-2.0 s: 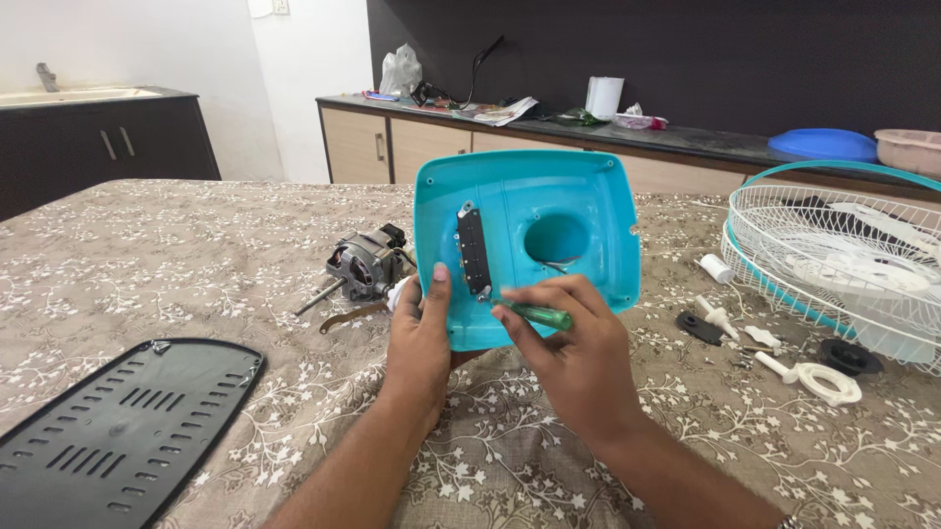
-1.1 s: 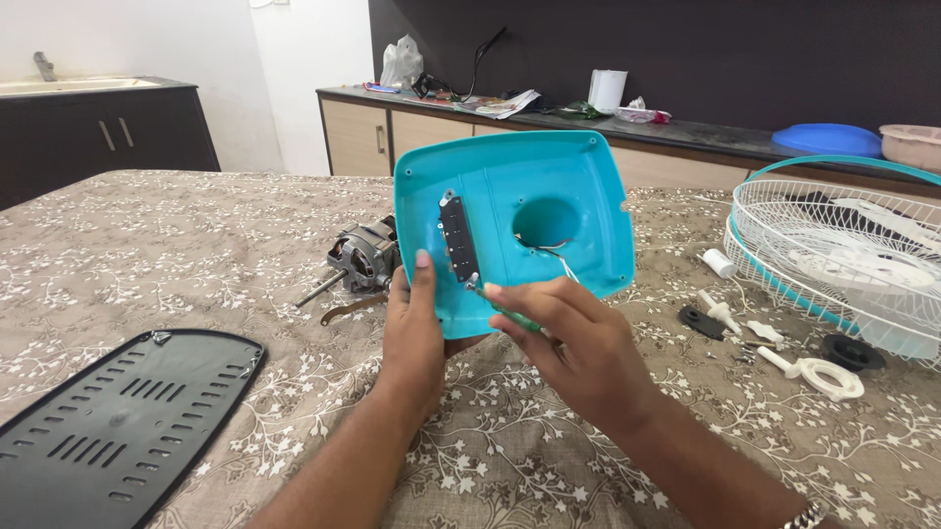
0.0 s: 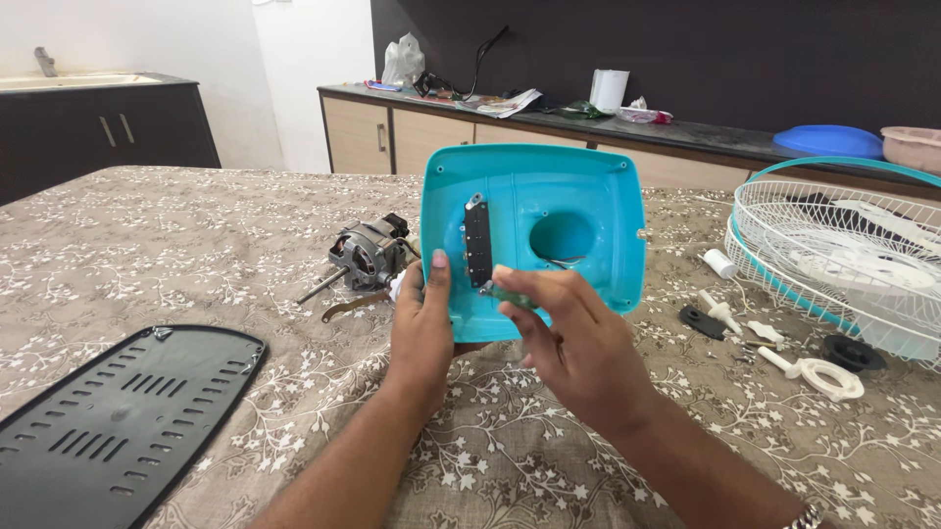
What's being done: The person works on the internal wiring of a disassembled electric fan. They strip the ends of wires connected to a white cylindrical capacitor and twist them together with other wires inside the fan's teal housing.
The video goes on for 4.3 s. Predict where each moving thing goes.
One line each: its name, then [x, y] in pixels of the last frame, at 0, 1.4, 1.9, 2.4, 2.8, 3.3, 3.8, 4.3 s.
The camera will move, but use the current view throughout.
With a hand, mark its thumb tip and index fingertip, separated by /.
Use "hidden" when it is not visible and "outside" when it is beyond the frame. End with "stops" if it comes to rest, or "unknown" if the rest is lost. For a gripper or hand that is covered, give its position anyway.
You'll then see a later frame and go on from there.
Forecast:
teal fan base housing: [532, 240] [534, 266] stops
green-handled screwdriver: [512, 297] hidden hidden [487, 331] [494, 334] stops
left hand: [434, 256]/[457, 259] [435, 260]/[454, 282] [451, 262]/[421, 254] [473, 350]/[469, 300] [480, 332]/[484, 303] [475, 336]/[484, 313] stops
right hand: [513, 315]/[501, 273] [484, 369]/[484, 346] [485, 373]/[462, 353] [490, 380]/[471, 363] [489, 377]/[468, 355] [490, 362]/[478, 328] [499, 369]/[477, 355] [510, 383]/[485, 362]

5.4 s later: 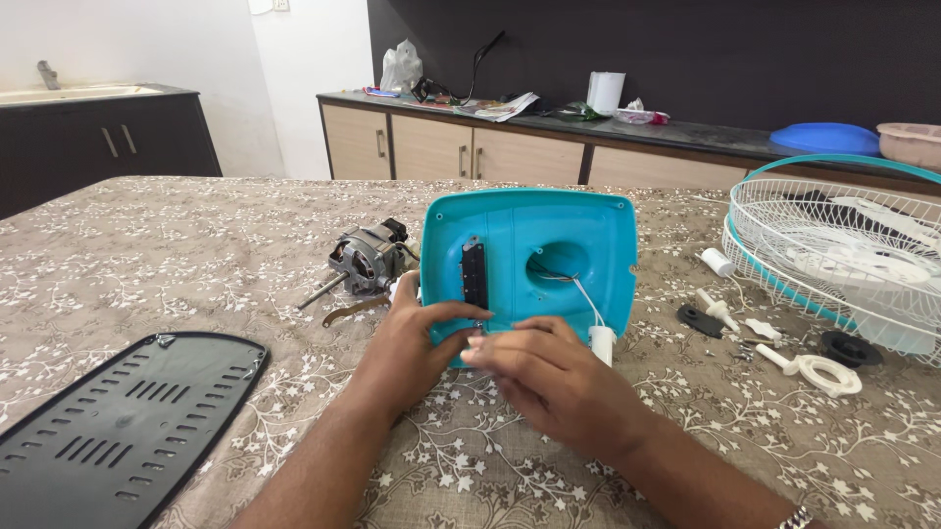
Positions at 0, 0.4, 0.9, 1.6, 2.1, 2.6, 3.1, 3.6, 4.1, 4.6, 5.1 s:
green-handled screwdriver: [500, 352] [503, 354] [536, 334] [525, 361] [513, 368] [506, 385] [525, 400] [525, 400] [525, 400] [552, 391] [689, 363]
black switch block: [473, 275] [473, 275] [473, 275] [473, 275] [473, 275] [473, 275] [474, 278] [467, 275] [685, 331] [694, 337] [703, 346]
left hand: [473, 341]/[485, 314] [471, 342]/[476, 320] [435, 278]/[427, 268] [243, 369]/[235, 362] [257, 305]/[253, 304] [418, 243]/[423, 245] [414, 258]/[454, 268] [391, 257]/[434, 265] [448, 265]/[421, 259] [531, 397]/[536, 383] [631, 381]/[617, 326]
right hand: [494, 396]/[472, 361] [497, 377]/[485, 327] [515, 348]/[515, 329] [498, 368]/[491, 331] [485, 375]/[478, 346] [485, 361]/[506, 336] [453, 300]/[500, 272] [450, 299]/[476, 295] [671, 361]/[701, 324] [646, 360]/[670, 346] [675, 336]/[671, 359]

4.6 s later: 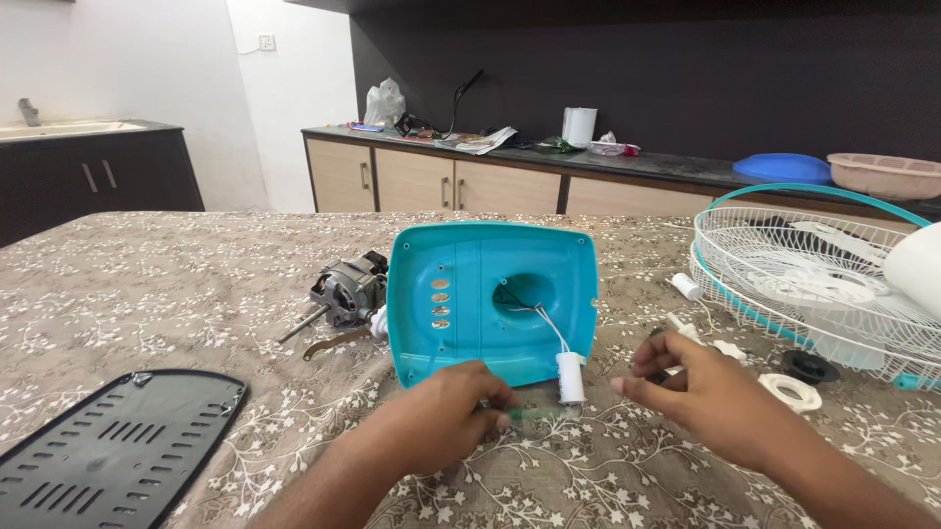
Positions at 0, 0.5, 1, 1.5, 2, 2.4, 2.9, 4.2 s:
green-handled screwdriver: [526, 416] [658, 382] [651, 409] stops
black switch block: [657, 357] [664, 366] [671, 375] [680, 386] stops
white cylindrical capacitor with wires: [570, 378] [579, 372] [567, 363] [556, 387] [565, 393] [566, 390] [549, 381] [566, 394]
left hand: [507, 422]/[512, 407] [602, 403]/[587, 349] [580, 388]/[562, 338] [542, 357]/[531, 348] [511, 330]/[507, 318] [515, 322]/[510, 315] [509, 316]/[512, 306] [523, 320]/[528, 316]
right hand: [616, 381]/[639, 366] [643, 356]/[642, 379] [611, 347]/[637, 354] [542, 307]/[531, 315] [533, 333]/[531, 324] [535, 328]/[528, 326] [531, 315]/[520, 319] [546, 322]/[538, 337]

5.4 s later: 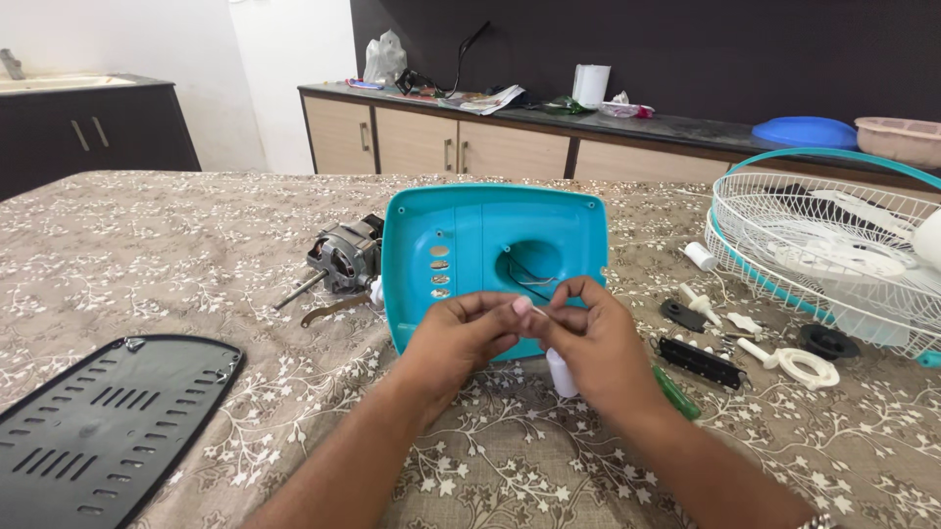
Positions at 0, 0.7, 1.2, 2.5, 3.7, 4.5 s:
green-handled screwdriver: [672, 391] [672, 391] [672, 391] [540, 356] [526, 320] [522, 321]
white cylindrical capacitor with wires: [562, 373] [534, 395] [487, 380] [493, 389] [493, 397] [491, 399]
left hand: [516, 307]/[527, 309] [498, 302]/[507, 303] [494, 291]/[494, 291] [495, 311]/[506, 301] [509, 319]/[515, 306] [508, 322]/[514, 309]
right hand: [533, 315]/[548, 313] [552, 301]/[524, 314] [627, 311]/[661, 313] [524, 315]/[505, 336] [531, 328]/[514, 340] [527, 332]/[511, 348]

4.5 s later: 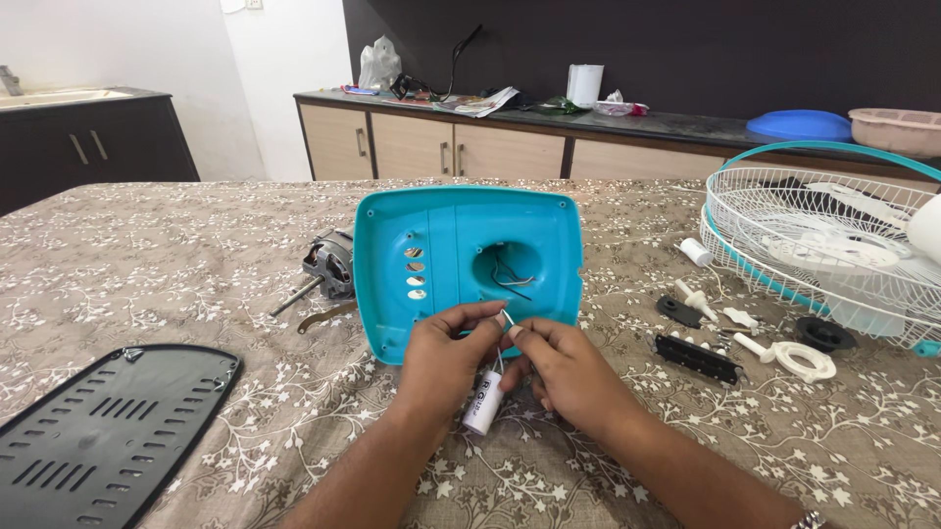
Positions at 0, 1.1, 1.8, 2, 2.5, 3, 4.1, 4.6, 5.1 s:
green-handled screwdriver: [512, 322] [515, 318] [520, 323] [522, 324] [542, 345] [519, 319] [573, 315] [576, 311] [572, 320]
white cylindrical capacitor with wires: [484, 401] [481, 401] [485, 406] [484, 406] [483, 406] [488, 397] [482, 384] [482, 390] [500, 389]
left hand: [498, 323]/[505, 310] [500, 318]/[504, 309] [508, 328]/[512, 316] [512, 331]/[514, 314] [509, 337]/[512, 317] [500, 319]/[502, 307] [480, 302]/[485, 288] [486, 306]/[470, 293] [527, 325]/[529, 317]
right hand: [518, 332]/[502, 349] [526, 326]/[509, 347] [530, 329]/[514, 352] [532, 324]/[514, 349] [540, 320]/[520, 344] [531, 324]/[516, 352] [532, 316]/[543, 334] [524, 330]/[566, 341] [536, 329]/[548, 347]

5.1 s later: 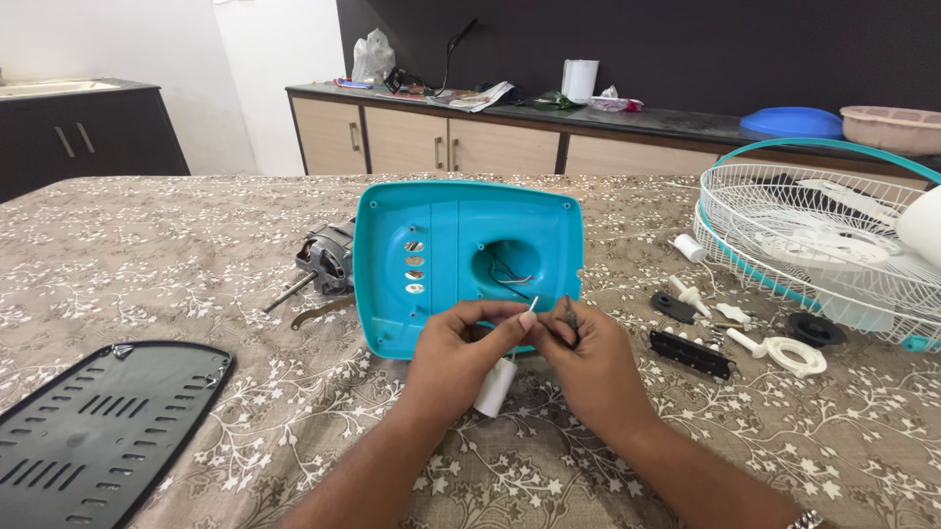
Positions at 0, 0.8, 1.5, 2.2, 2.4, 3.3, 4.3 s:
green-handled screwdriver: [569, 317] [532, 357] [564, 288] [521, 315] [520, 316] [539, 311] [593, 301]
white cylindrical capacitor with wires: [496, 386] [488, 424] [488, 390] [487, 400] [487, 401] [475, 400] [479, 406]
left hand: [524, 322]/[525, 314] [497, 307]/[497, 319] [495, 312]/[498, 298] [505, 322]/[513, 305] [506, 322]/[515, 305] [497, 321]/[491, 286] [512, 335]/[511, 298]
right hand: [532, 326]/[544, 344] [501, 358]/[517, 359] [569, 302]/[549, 316] [533, 324]/[520, 354] [531, 328]/[517, 356] [548, 315]/[533, 344] [594, 279]/[577, 287]

